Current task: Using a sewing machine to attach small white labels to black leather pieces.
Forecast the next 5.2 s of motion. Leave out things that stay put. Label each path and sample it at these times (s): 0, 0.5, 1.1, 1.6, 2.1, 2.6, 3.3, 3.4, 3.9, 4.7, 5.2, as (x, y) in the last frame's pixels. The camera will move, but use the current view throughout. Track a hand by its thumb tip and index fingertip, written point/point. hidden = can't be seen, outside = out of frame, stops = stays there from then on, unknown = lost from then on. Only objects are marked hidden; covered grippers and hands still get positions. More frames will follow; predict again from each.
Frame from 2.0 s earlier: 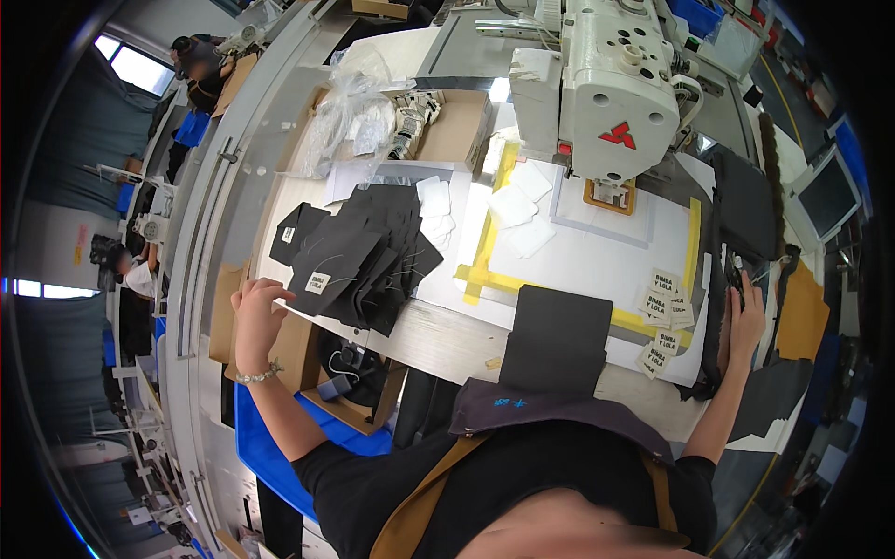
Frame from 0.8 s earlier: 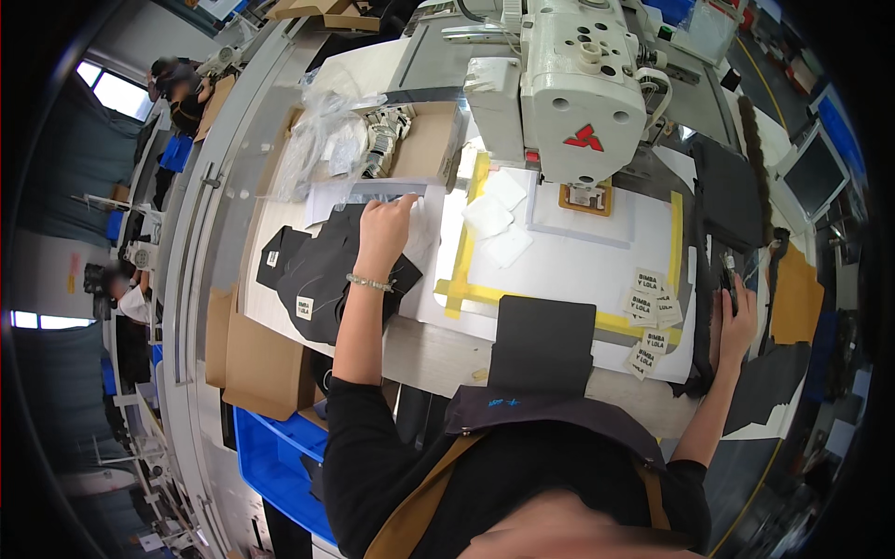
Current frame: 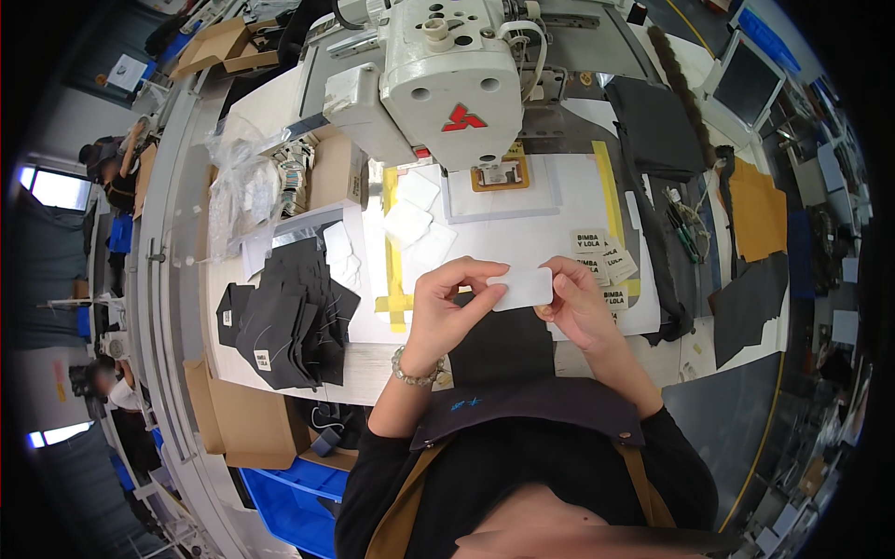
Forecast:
white adhesive backing patch: (522, 288) (521, 288) (512, 279) (490, 283) (520, 268) (533, 203) (504, 200) (503, 200) (514, 208) stops
thin white release paper: hidden hidden (419, 262) (378, 247) (355, 235) (355, 235) (355, 235) (355, 235) (355, 235) hidden hidden
left hand: (502, 291)/(505, 268) (507, 289)/(525, 264) (421, 261)/(421, 254) (369, 249)/(365, 241) (508, 268)/(505, 258) (523, 241)/(529, 207) (509, 247)/(488, 195) (507, 247)/(486, 197) (518, 248)/(508, 207) (529, 236)/(510, 182) (527, 236)/(512, 183)
right hand: (555, 274)/(539, 277) (532, 280)/(533, 282) (527, 285)/(527, 280) (508, 303)/(508, 289) (540, 269)/(539, 267) (553, 214)/(545, 200) (540, 226)/(525, 192) (536, 225)/(523, 191) (529, 227)/(518, 192) (528, 230)/(520, 199) (529, 231)/(521, 201)

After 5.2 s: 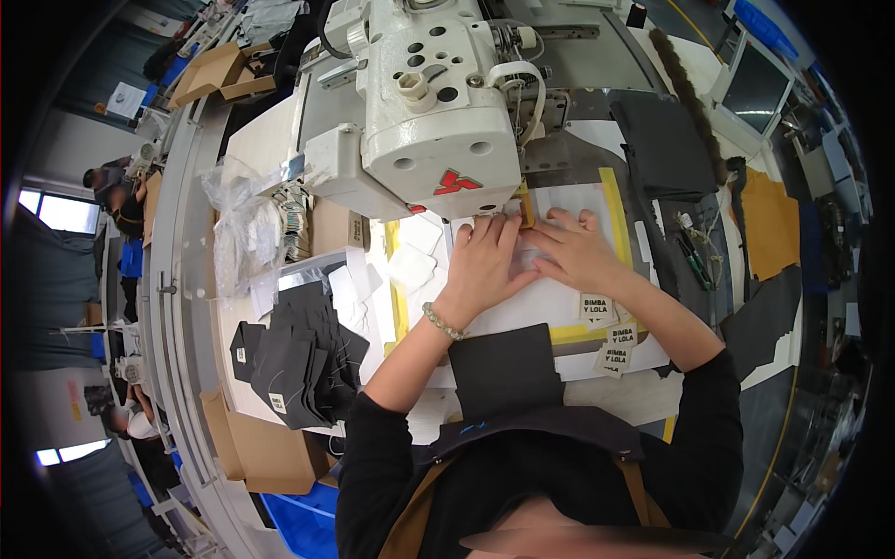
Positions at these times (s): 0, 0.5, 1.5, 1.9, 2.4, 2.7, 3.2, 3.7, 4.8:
white adhesive backing patch: (519, 243) (514, 234) (503, 213) (503, 213) (503, 213) (503, 213) (503, 213) (503, 213) hidden
black leather piece: (505, 372) (505, 372) (513, 375) (512, 376) (514, 388) (514, 387) (598, 237) (584, 228) (502, 217)
left hand: (535, 273)/(517, 219) (506, 255)/(513, 217) (521, 346)/(528, 326) (517, 345)/(523, 329) (512, 350)/(513, 348) (518, 351)/(520, 351) (574, 297)/(589, 261) (534, 273)/(545, 261) (462, 260)/(470, 243)
right hand: (537, 265)/(528, 234) (551, 254)/(536, 233) (563, 366)/(556, 345) (563, 365)/(553, 345) (567, 368)/(556, 337) (561, 398)/(539, 380) (620, 265)/(625, 213) (613, 262)/(620, 199) (554, 259)/(538, 245)

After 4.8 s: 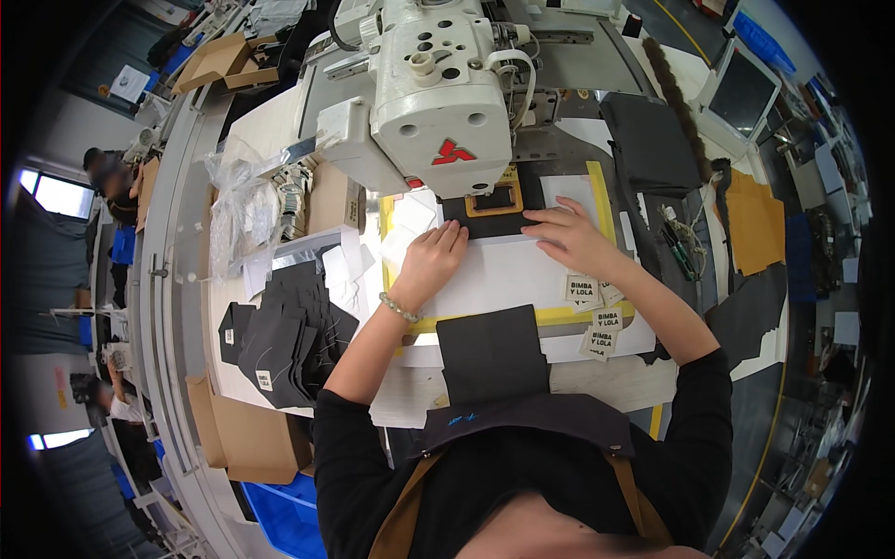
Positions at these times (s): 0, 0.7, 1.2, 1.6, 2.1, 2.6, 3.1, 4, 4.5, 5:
left hand: (453, 245)/(462, 229) (454, 248)/(462, 225) (456, 256)/(449, 236) (458, 257)/(452, 236) (457, 258)/(452, 239) (459, 260)/(453, 243) (458, 262)/(454, 242) (464, 252)/(459, 224) (449, 199)/(442, 186) (444, 195)/(435, 192)
right hand: (542, 247)/(527, 233) (545, 246)/(532, 233) (555, 240)/(549, 226) (557, 242)/(547, 230) (558, 243)/(546, 229) (564, 245)/(551, 228) (565, 246)/(550, 230) (560, 240)/(549, 229) stops

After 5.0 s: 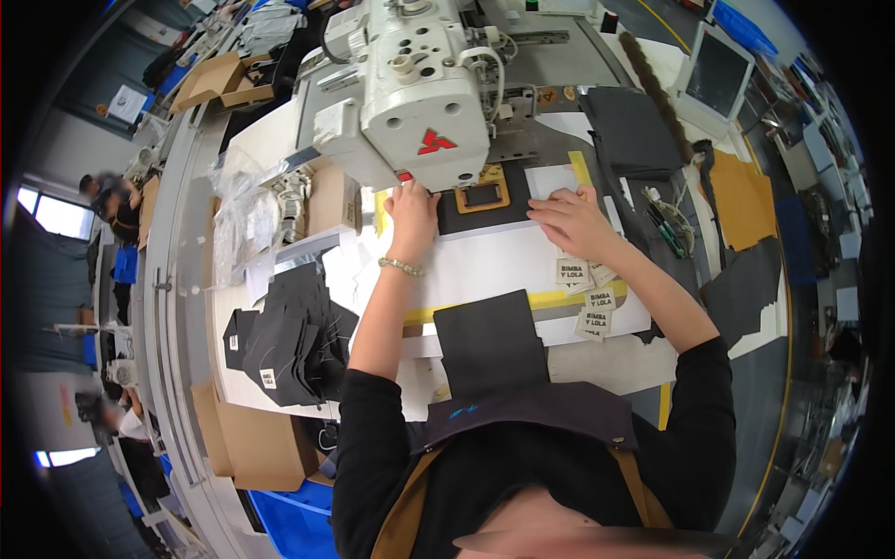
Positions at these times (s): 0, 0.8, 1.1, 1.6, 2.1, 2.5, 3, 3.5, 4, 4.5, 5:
white BIMBA Y LOLA label: hidden (572, 248) (573, 250) (537, 244) (482, 207) (482, 196) stops
left hand: (435, 197)/(426, 194) (425, 234)/(419, 214) (458, 248)/(453, 230) (507, 254)/(507, 236) (468, 219)/(473, 206) (479, 230)/(479, 209) (503, 238)/(485, 204) (492, 241)/(471, 198) (484, 236)/(453, 191) (482, 238)/(453, 192) (475, 237)/(454, 194)
right hand: (549, 226)/(540, 214) (620, 231)/(622, 208) (581, 266)/(576, 248) (553, 245)/(553, 244) (500, 212)/(494, 205) (499, 201)/(495, 197) (501, 205)/(495, 200) (509, 222)/(492, 202) (512, 222)/(488, 202) stops

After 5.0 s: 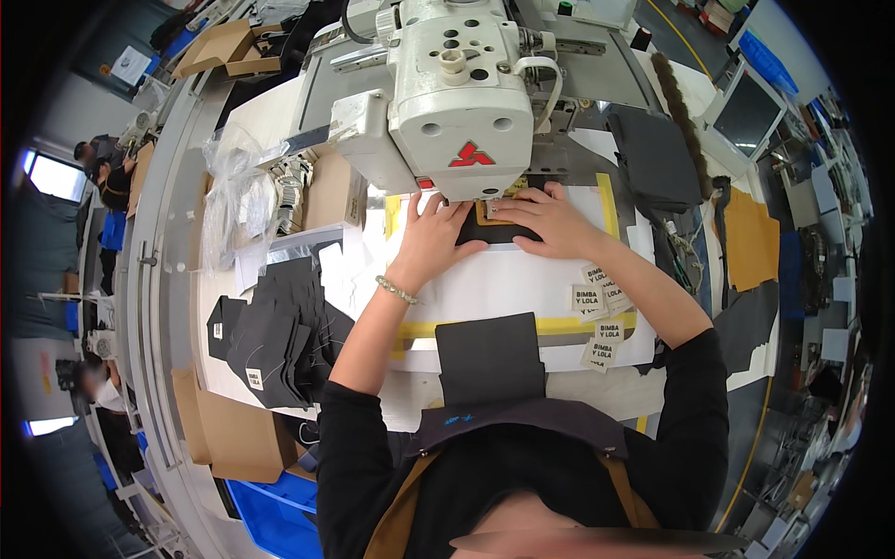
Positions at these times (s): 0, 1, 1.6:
black leather piece: (498, 212) (494, 198) (476, 209)
white BIMBA Y LOLA label: (498, 208) (492, 197) (475, 206)
left hand: (484, 246)/(467, 198) (469, 230)/(450, 198) (448, 233)/(439, 202)

